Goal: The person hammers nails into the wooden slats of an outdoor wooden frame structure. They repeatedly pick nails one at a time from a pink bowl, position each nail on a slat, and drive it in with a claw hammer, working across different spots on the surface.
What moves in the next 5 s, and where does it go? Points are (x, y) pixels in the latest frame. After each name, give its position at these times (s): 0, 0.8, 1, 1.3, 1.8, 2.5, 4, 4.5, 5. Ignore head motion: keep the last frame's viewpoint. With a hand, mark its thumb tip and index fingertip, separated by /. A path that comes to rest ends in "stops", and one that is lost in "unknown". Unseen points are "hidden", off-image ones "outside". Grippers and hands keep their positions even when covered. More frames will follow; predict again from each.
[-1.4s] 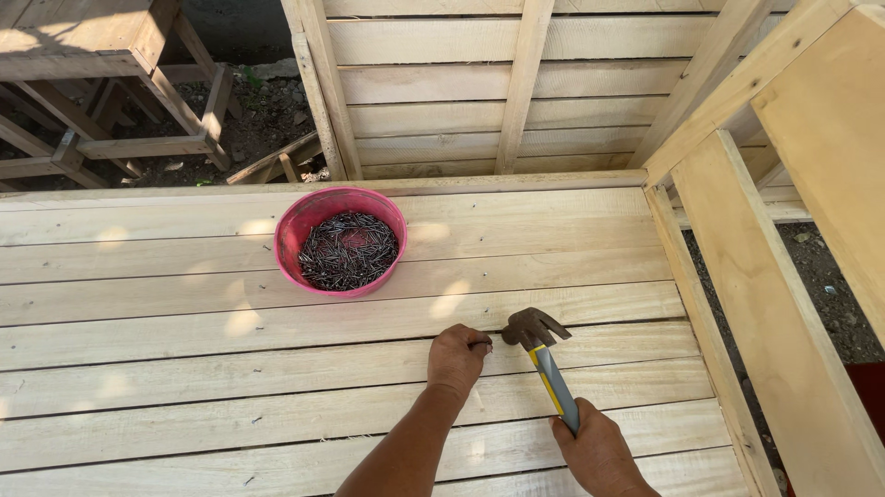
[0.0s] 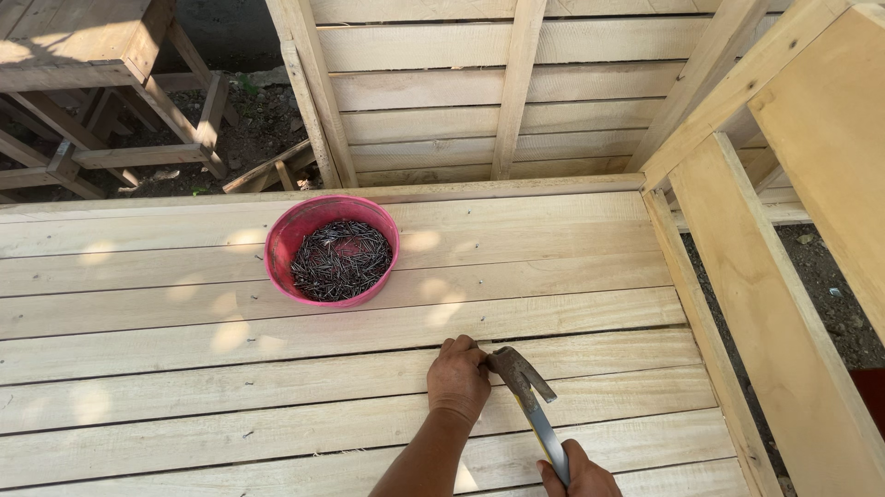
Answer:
claw hammer with gray and yellow handle: (534, 409) (545, 409) (524, 396) (531, 400) (538, 408) (556, 385) (553, 385) (556, 408) (563, 428)
small metal nail: hidden hidden hidden hidden hidden hidden hidden (460, 387) (489, 406)
left hand: (482, 364)/(486, 364) (467, 398)/(465, 371) (465, 396)/(465, 373) (464, 398)/(466, 372) (459, 397)/(467, 374) (343, 280)/(348, 272) (343, 287)/(342, 270) (466, 393)/(465, 392) (492, 410)/(491, 409)
right hand: (543, 464)/(559, 464) (538, 452)/(554, 457) (533, 455)/(548, 458) (538, 455)/(555, 454) (539, 456)/(557, 457) (556, 434)/(577, 436) (556, 435)/(573, 446) (565, 467)/(582, 469) (575, 488)/(590, 484)

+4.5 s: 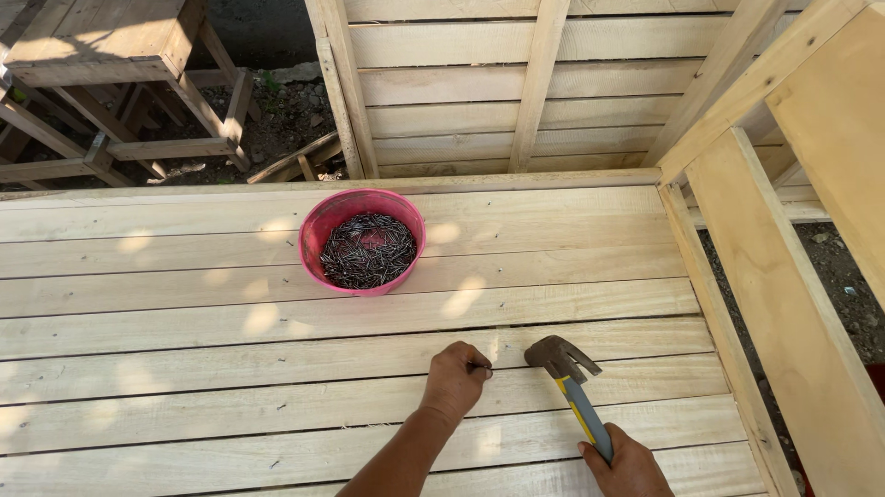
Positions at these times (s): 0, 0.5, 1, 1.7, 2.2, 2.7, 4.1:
claw hammer with gray and yellow handle: (573, 391) (578, 411) (575, 428) (575, 437) (566, 443) (561, 451) (585, 428)
small metal nail: (483, 366) (510, 385) (516, 391) (514, 391) (509, 398) (503, 390) (503, 390)
left hand: (488, 372)/(487, 371) (512, 389)/(512, 388) (515, 394)/(516, 390) (514, 395)/(514, 391) (502, 402)/(509, 394) (476, 451)/(470, 404) (472, 394)/(481, 394)
right hand: (581, 446)/(597, 449) (590, 467)/(604, 465) (582, 478)/(592, 472) (572, 477)/(596, 482) (576, 493)/outside outside (591, 469)/(608, 473)

